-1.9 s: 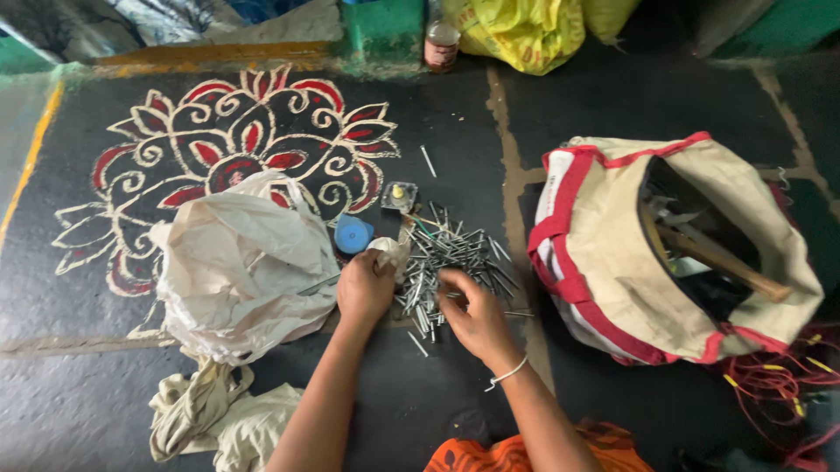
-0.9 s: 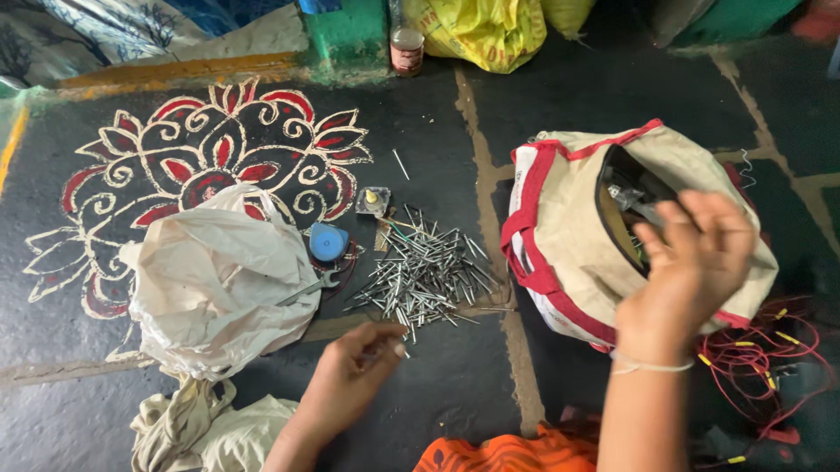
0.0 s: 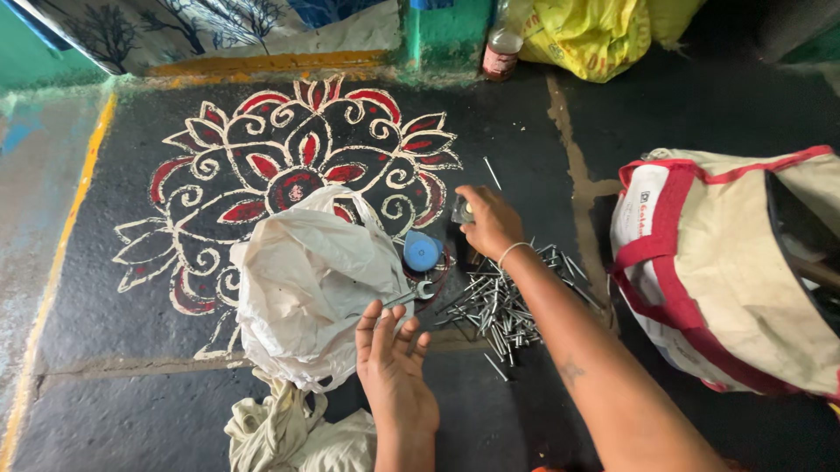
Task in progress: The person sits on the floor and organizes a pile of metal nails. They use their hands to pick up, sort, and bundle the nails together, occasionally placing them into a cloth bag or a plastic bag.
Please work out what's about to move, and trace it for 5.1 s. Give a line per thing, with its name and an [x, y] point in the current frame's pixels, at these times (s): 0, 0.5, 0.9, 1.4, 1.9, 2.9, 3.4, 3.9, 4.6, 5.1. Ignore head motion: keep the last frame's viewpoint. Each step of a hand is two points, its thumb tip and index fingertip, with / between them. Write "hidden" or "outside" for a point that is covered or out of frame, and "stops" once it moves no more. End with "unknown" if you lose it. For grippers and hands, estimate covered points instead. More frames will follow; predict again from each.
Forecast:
square metal switch with wires: [463, 210] outside hidden hidden hidden hidden hidden hidden hidden hidden
blue and white cylindrical capacitor: [420, 252] [420, 252] [420, 252] [419, 252] [527, 299] [545, 289] [800, 231] stops
steel open-end wrench: [400, 300] [400, 300] [400, 300] [400, 300] [400, 300] [400, 300] [400, 300] [411, 300] [366, 264] [403, 317]
off-white cloth rag: [295, 433] [295, 433] [295, 433] [295, 433] [295, 433] [295, 433] [295, 433] [295, 433] [417, 421] [458, 388]
left hand: [384, 318]/[378, 304] [388, 323]/[379, 308] [386, 325]/[379, 309] [367, 326]/[358, 314] [446, 320]/[445, 302] [466, 315]/[458, 292] [464, 319]/[452, 297] [386, 301]/[387, 293] [380, 279]/[381, 265] [385, 318]/[417, 332]
right hand: [463, 228]/[458, 191] outside [796, 205]/[806, 182] [419, 276]/[416, 224] [560, 290]/[517, 294] [563, 314]/[558, 288] outside outside/[406, 470] [476, 425]/[471, 399] [482, 370]/[467, 338]

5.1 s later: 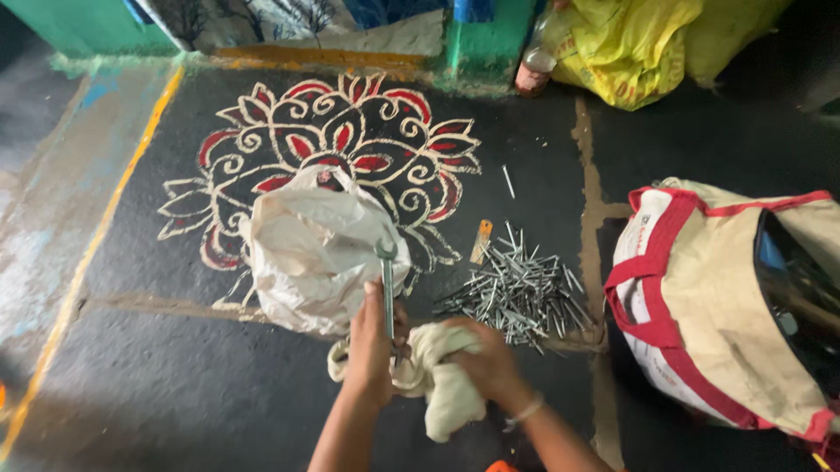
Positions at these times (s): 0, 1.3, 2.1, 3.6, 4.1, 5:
steel open-end wrench: [387, 288] [524, 364] [501, 359] hidden [470, 403] [415, 279]
off-white cloth rag: [433, 370] [500, 299] [486, 319] [452, 382] [458, 381] [455, 322]
left hand: [370, 286]/[399, 306] [530, 384]/[517, 318] [468, 317]/[458, 305] [441, 296]/[450, 316] [448, 297]/[463, 317] [408, 285]/[433, 270]
right hand: [456, 355]/[447, 323] [548, 287]/[540, 279] [506, 303]/[492, 289] [453, 336]/[436, 332] [462, 336]/[450, 330] [428, 368]/[435, 318]

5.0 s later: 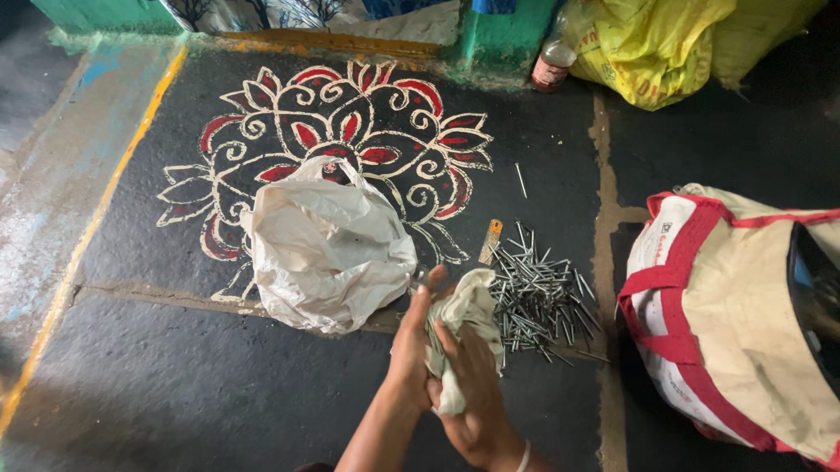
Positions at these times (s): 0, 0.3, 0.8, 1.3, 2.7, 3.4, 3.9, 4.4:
steel open-end wrench: [423, 283] [479, 292] [386, 286] [282, 281] [339, 308] [427, 328] outside hidden
off-white cloth rag: [463, 330] [467, 335] [449, 401] [399, 437] [438, 422] stops
white plastic carrier bag: [329, 248] [329, 248] [329, 248] [270, 217] [292, 217] stops
small orange saw blade piece: [491, 241] [491, 241] [491, 241] [491, 241] [429, 242] [433, 281] [435, 311] hidden
left hand: [415, 292]/[441, 276] [471, 323]/[501, 320] [398, 296]/[398, 290] [304, 275]/[310, 259] [318, 270]/[332, 255] [415, 290]/[406, 281] [434, 329]/[421, 303] [434, 321]/[426, 317]
right hand: [436, 380]/[444, 328] [477, 337]/[499, 297] [442, 385]/[437, 356] [391, 407]/[388, 375] [430, 261]/[430, 245] [467, 317]/[440, 319] outside [742, 303]/[739, 297]

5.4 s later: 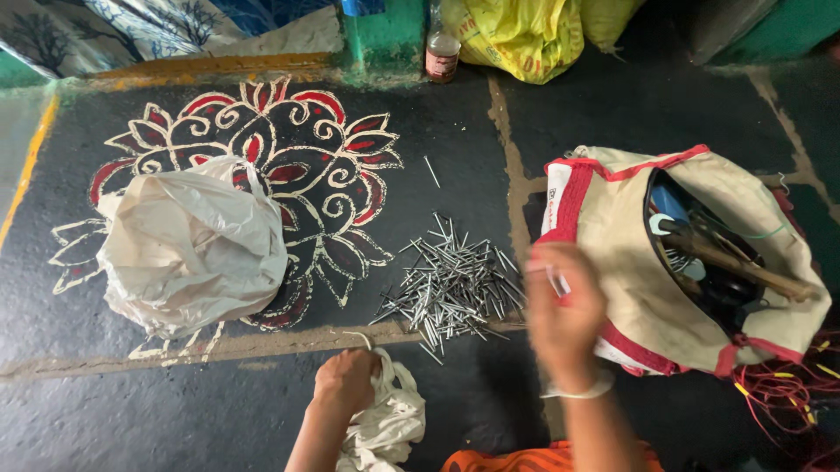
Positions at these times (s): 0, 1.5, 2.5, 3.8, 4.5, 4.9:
left hand: [360, 388]/[372, 377] [369, 359]/[354, 323] [356, 312]/[362, 305] [352, 316]/[359, 308] [356, 310]/[374, 334] [355, 316]/[366, 331]
right hand: [537, 268]/[539, 259] [384, 369]/[366, 336] [428, 310]/[422, 309] [452, 275]/[453, 272] [418, 279]/[418, 254] [439, 294]/[438, 277]

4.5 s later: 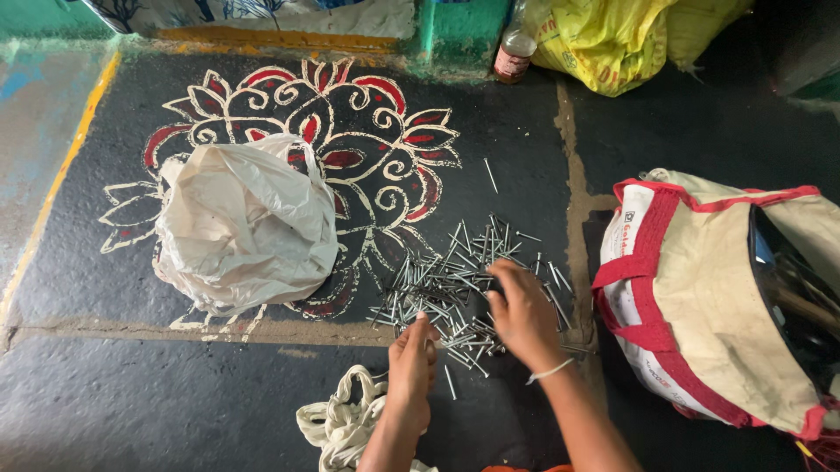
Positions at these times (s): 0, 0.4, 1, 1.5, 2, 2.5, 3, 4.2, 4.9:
small bundle of nails: [425, 336] [421, 340] [415, 344] [416, 342] [423, 353] [424, 351] [422, 347] [388, 338] [401, 346]
left hand: [419, 315]/[435, 342] [418, 321]/[427, 338] [409, 325]/[418, 320] [413, 323]/[426, 323] [408, 325]/[412, 313] [412, 321]/[417, 313] [400, 323]/[410, 312] [378, 322]/[390, 315] [381, 324]/[404, 326]
right hand: [489, 291]/[492, 265] [499, 306]/[499, 288] [499, 305]/[492, 286] [493, 303]/[507, 304] [506, 298]/[512, 299] [502, 309]/[512, 313] [502, 320]/[514, 314] [490, 307]/[498, 312] [448, 321]/[454, 322]

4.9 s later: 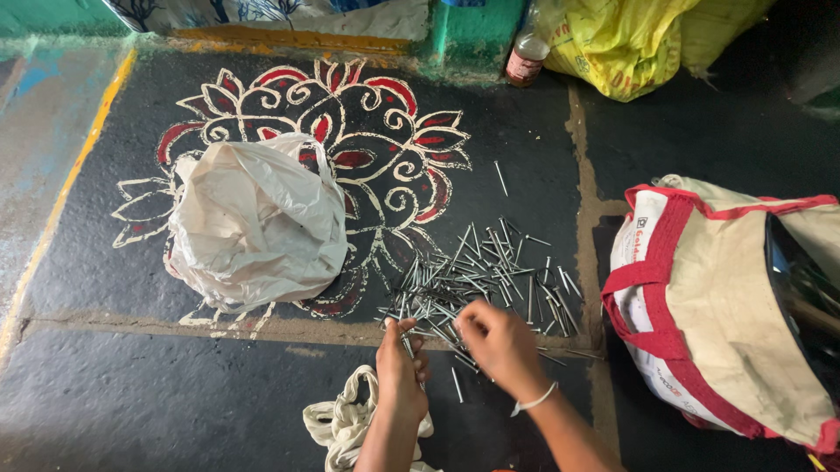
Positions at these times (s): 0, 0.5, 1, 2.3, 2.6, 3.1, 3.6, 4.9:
small bundle of nails: [408, 345] [405, 340] [409, 344] [409, 335] [412, 345] [413, 338] [410, 336] [423, 353]
left hand: [389, 322]/[412, 325] [395, 322]/[410, 320] [390, 319]/[410, 321] [394, 315]/[415, 326] [393, 316]/[415, 324] [406, 317]/[416, 315] [390, 314]/[417, 320] [420, 320]/[420, 316]
right hand: [457, 321]/[463, 322] [514, 300]/[521, 302] [467, 320]/[470, 321] [490, 304]/[495, 299] [498, 308]/[500, 303] [481, 307]/[485, 304] [496, 303]/[495, 291] [456, 323]/[456, 317]

